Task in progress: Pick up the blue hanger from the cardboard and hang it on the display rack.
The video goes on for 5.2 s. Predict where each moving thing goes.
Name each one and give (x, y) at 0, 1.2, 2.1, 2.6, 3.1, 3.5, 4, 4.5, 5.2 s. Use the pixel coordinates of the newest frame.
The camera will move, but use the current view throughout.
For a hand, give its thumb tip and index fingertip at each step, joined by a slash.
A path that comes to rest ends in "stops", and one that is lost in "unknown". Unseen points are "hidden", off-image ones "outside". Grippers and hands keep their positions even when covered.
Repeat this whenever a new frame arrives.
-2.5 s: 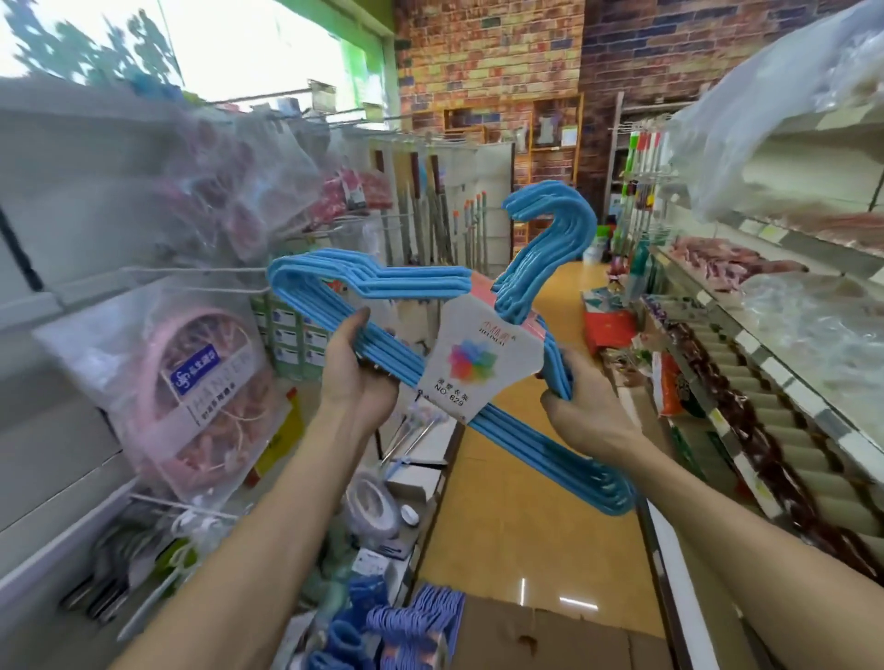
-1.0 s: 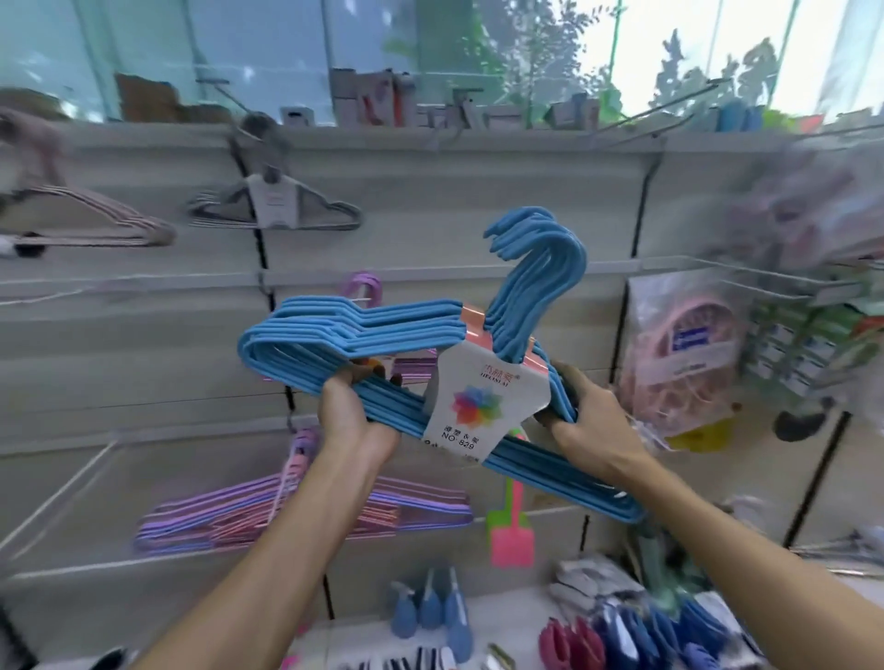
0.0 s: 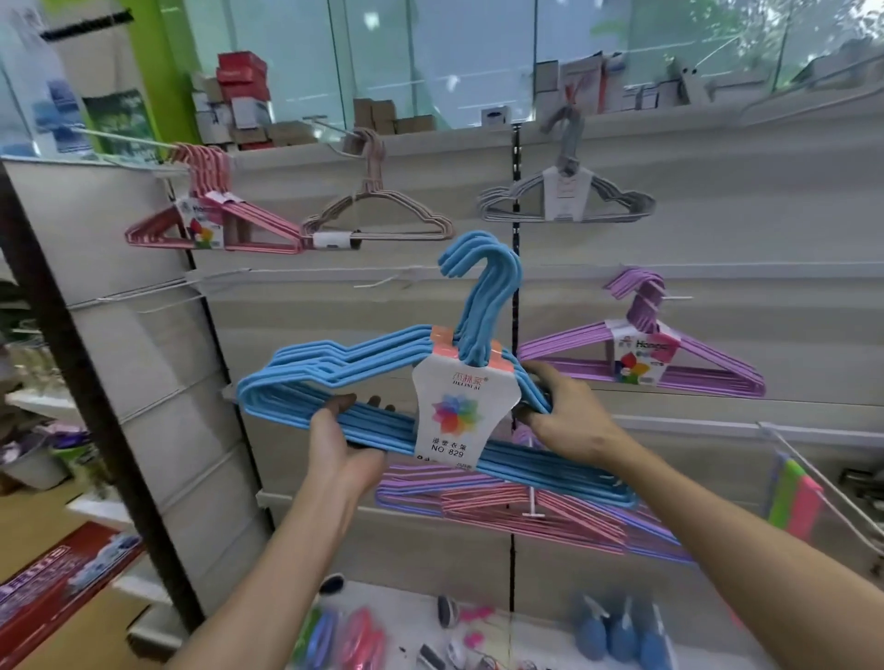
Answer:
bundle of sky-blue hangers: (456, 401) (389, 346) (400, 349) (397, 348) (384, 339) (384, 340) (384, 340) hidden hidden
left hand: (369, 395)/(369, 397) (342, 353)/(340, 352) (364, 358)/(367, 355) (370, 357)/(374, 363) (370, 382)/(380, 386) (418, 369)/(427, 371) (599, 444)/(609, 455) outside outside
right hand: (514, 411)/(513, 367) (428, 353)/(435, 328) (436, 356)/(440, 329) (438, 355)/(443, 329) (442, 355)/(459, 335) (492, 347)/(503, 336) (744, 395)/(748, 380) outside unknown

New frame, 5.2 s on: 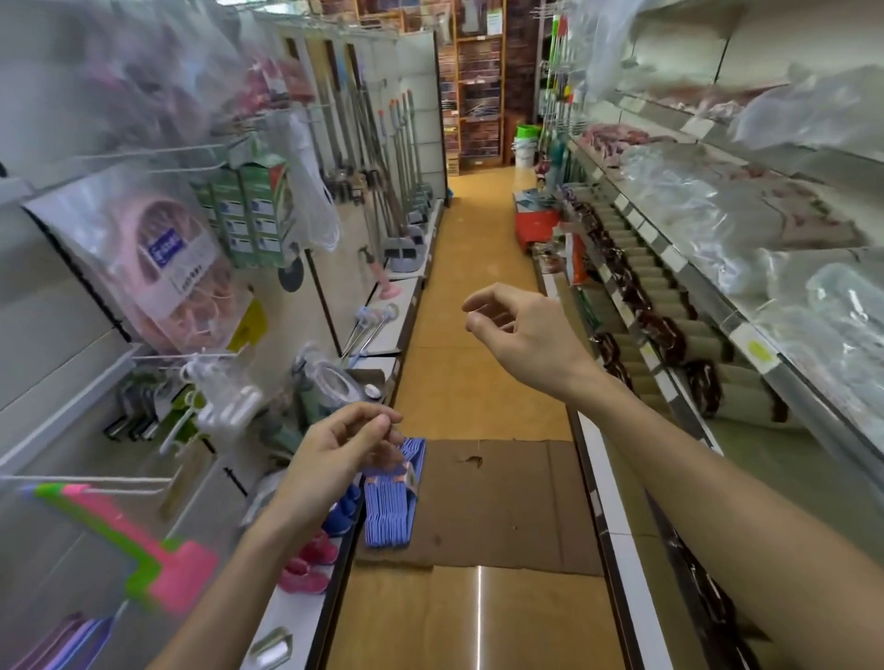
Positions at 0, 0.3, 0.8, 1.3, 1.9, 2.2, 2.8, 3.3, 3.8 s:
bundle of periwinkle-blue hangers: (392, 490) (392, 490) (392, 490) (392, 490) (392, 490) (392, 490) (388, 489) (392, 489) (422, 484)
left hand: (384, 423)/(399, 424) (363, 375)/(376, 377) (384, 380)/(391, 378) (390, 438)/(396, 435) (390, 495)/(394, 494) (385, 503)/(386, 501) (386, 514)/(367, 501) (393, 520)/(383, 509) (430, 515)/(419, 501)
right hand: (472, 313)/(465, 310) (447, 291)/(445, 290) (443, 327)/(439, 325) (437, 396)/(433, 395) (416, 462)/(414, 461) (413, 468)/(411, 467) (397, 495)/(403, 502) (397, 491)/(398, 491) (428, 482)/(427, 484)

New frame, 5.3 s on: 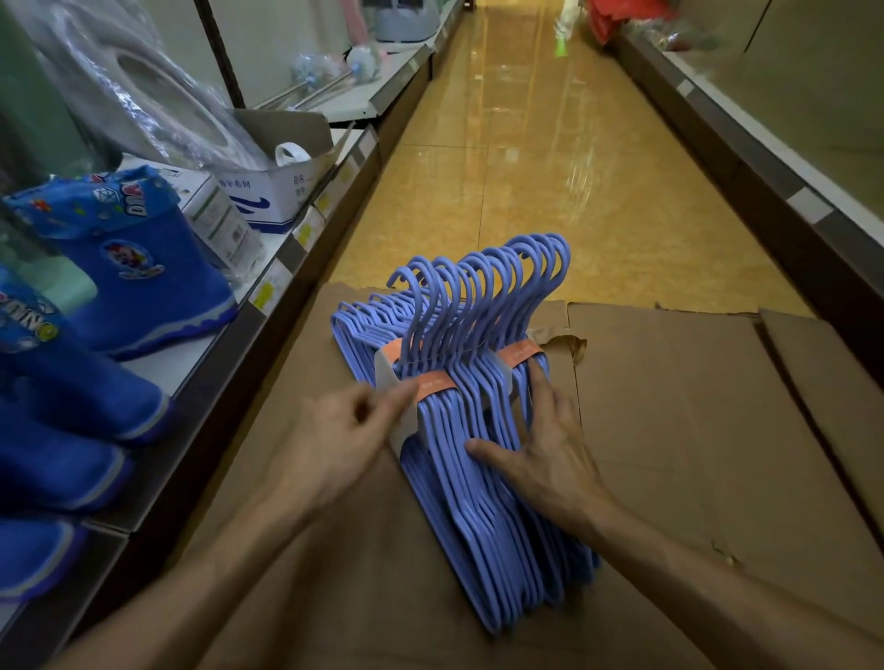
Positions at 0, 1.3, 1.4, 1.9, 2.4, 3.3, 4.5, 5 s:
bundle of periwinkle-blue hangers: (470, 401) (460, 410) (458, 413) (455, 425) (450, 424) (384, 227) hidden hidden
left hand: (418, 378)/(388, 432) (458, 309)/(448, 300) (454, 314)/(442, 300) (430, 371)/(420, 332) (435, 360)/(419, 327) outside unknown
right hand: (466, 437)/(533, 353) (477, 437)/(475, 421) (481, 447)/(476, 428) (473, 473)/(469, 446) (465, 472)/(462, 443) (492, 135)/(450, 133) unknown

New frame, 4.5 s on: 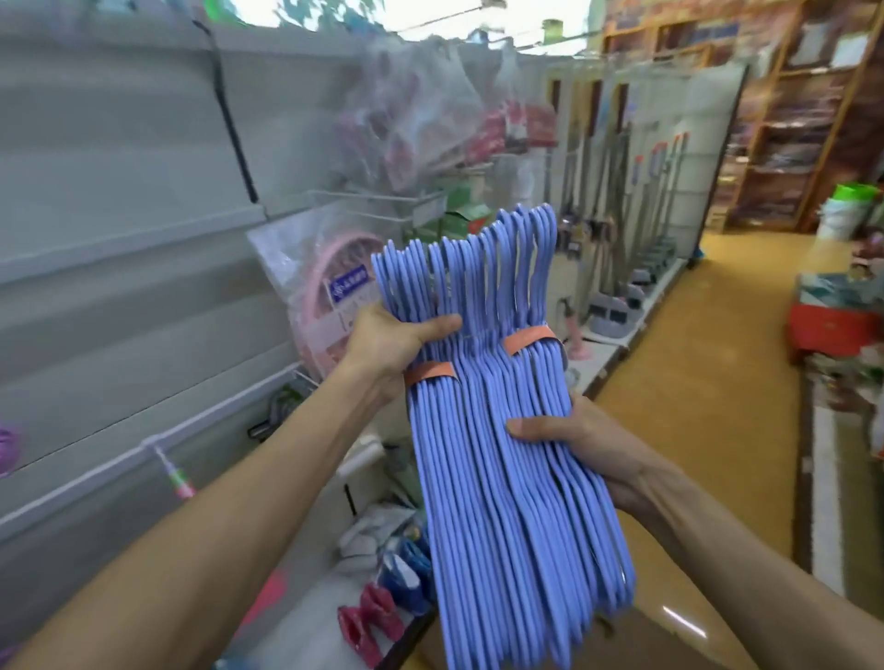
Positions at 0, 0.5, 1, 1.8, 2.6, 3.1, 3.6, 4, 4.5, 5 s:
bundle of periwinkle-blue hangers: (490, 398) (290, 431) outside hidden hidden hidden hidden hidden hidden hidden
left hand: (458, 325)/(444, 307) (230, 351)/(188, 328) outside unknown
right hand: (505, 429)/(494, 390) (320, 499)/(305, 434) outside unknown

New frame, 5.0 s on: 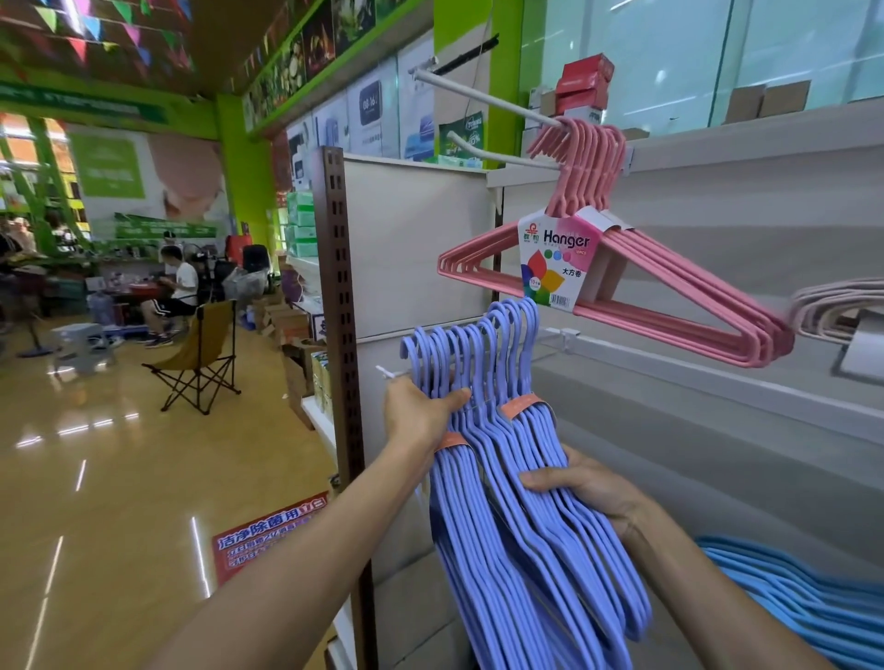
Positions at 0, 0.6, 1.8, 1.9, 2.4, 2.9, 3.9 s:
bundle of periwinkle-blue hangers: (492, 453) (493, 473) (487, 485) (489, 484) (473, 483) (436, 477) (464, 466)
left hand: (465, 390)/(449, 374) (468, 405)/(453, 371) (427, 437)/(429, 393) (426, 446)/(424, 393) (409, 447)/(418, 432) (410, 451)/(424, 443) (439, 427)/(461, 418)
right hand: (520, 503)/(493, 457) (516, 521)/(492, 481) (515, 512)/(519, 491) (515, 511)/(526, 487) (517, 499)/(536, 470) (457, 495)/(511, 460) (492, 528)/(493, 450)

